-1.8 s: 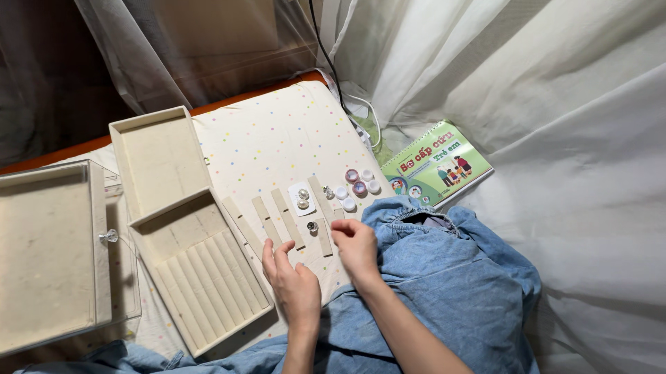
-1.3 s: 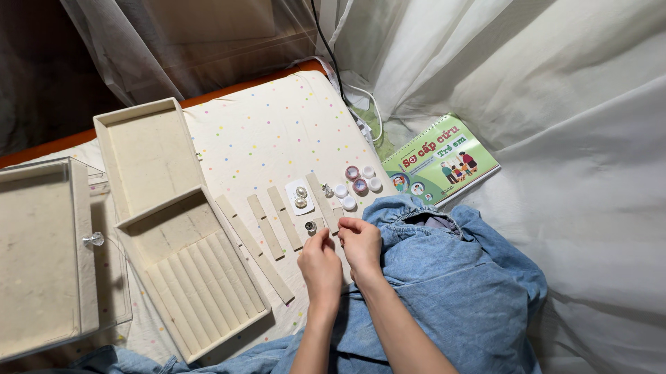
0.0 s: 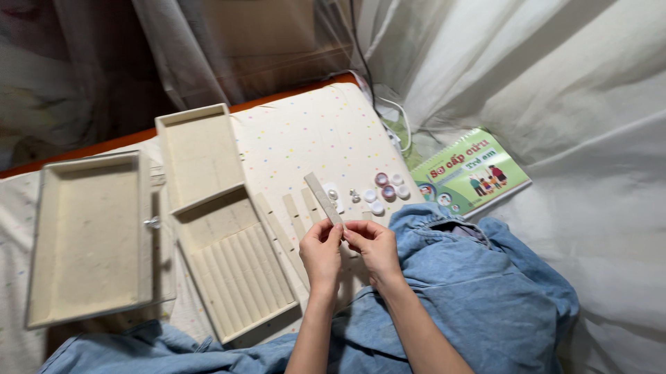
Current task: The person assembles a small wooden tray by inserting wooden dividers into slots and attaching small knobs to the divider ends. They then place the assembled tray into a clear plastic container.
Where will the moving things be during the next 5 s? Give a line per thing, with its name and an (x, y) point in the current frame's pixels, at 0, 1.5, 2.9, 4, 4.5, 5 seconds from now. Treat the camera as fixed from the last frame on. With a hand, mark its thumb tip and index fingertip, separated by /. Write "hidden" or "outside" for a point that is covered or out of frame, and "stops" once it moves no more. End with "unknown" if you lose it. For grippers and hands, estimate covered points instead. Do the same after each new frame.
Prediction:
beige notched divider strip: (325, 203) (216, 245) (223, 239) stops
short beige divider strip: (367, 216) (367, 216) (367, 216) (373, 218) (354, 208) (330, 220)
left hand: (338, 225)/(337, 221) (172, 262)/(176, 264) (238, 255)/(235, 242) (374, 233)/(368, 224) (358, 222)/(357, 210) (331, 232)/(330, 221)
right hand: (346, 231)/(345, 227) (249, 232)/(245, 230) (276, 232)/(270, 222) (376, 224)/(378, 223) (364, 212)/(362, 210) (341, 226)/(339, 225)

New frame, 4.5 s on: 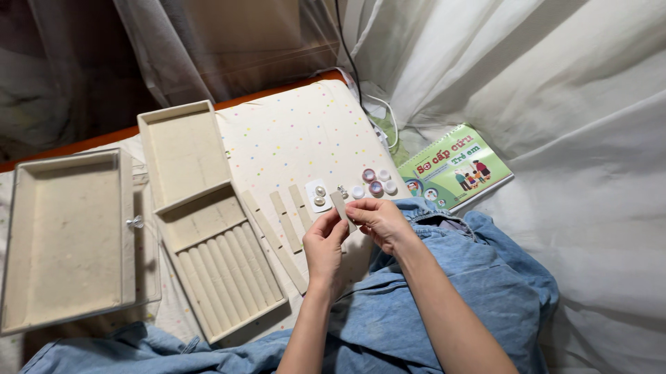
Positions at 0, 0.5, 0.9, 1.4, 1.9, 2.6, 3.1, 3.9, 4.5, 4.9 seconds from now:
short beige divider strip: (339, 206) (315, 219) (260, 225) (204, 211) (200, 208) (206, 211) (204, 209) (208, 208) (207, 213) (215, 214)
left hand: (343, 221)/(342, 208) (316, 231)/(314, 220) (264, 233)/(262, 231) (206, 218)/(205, 222) (200, 213)/(197, 211) (208, 220)/(206, 221) (208, 217)/(206, 224) (209, 218)/(208, 223) (214, 216)/(205, 223) (314, 240)/(314, 237)
right hand: (350, 210)/(347, 208) (326, 225)/(324, 223) (278, 241)/(271, 233) (214, 229)/(215, 223) (207, 223)/(210, 219) (215, 236)/(215, 231) (222, 237)/(222, 235) (224, 234)/(226, 234) (238, 236)/(236, 228) (342, 226)/(343, 220)

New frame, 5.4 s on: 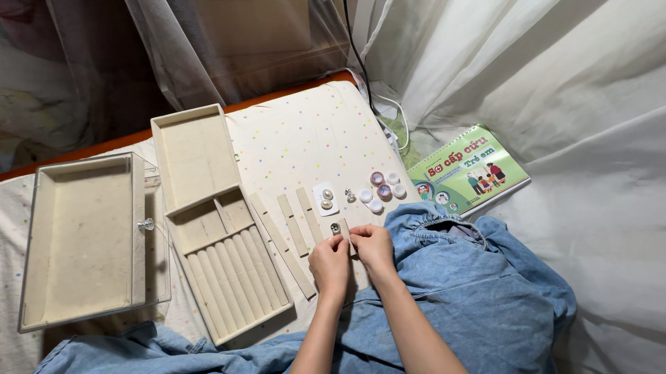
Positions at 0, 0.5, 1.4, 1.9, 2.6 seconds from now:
short beige divider strip: (347, 235) (336, 232) (190, 226) (185, 220) (191, 222)
left hand: (345, 239)/(340, 236) (335, 241)/(330, 235) (196, 235)/(191, 238) stops
right hand: (352, 236)/(350, 233) (341, 235)/(343, 235) (289, 259)/(284, 254) (223, 249)/(219, 239) (195, 246)/(197, 243)

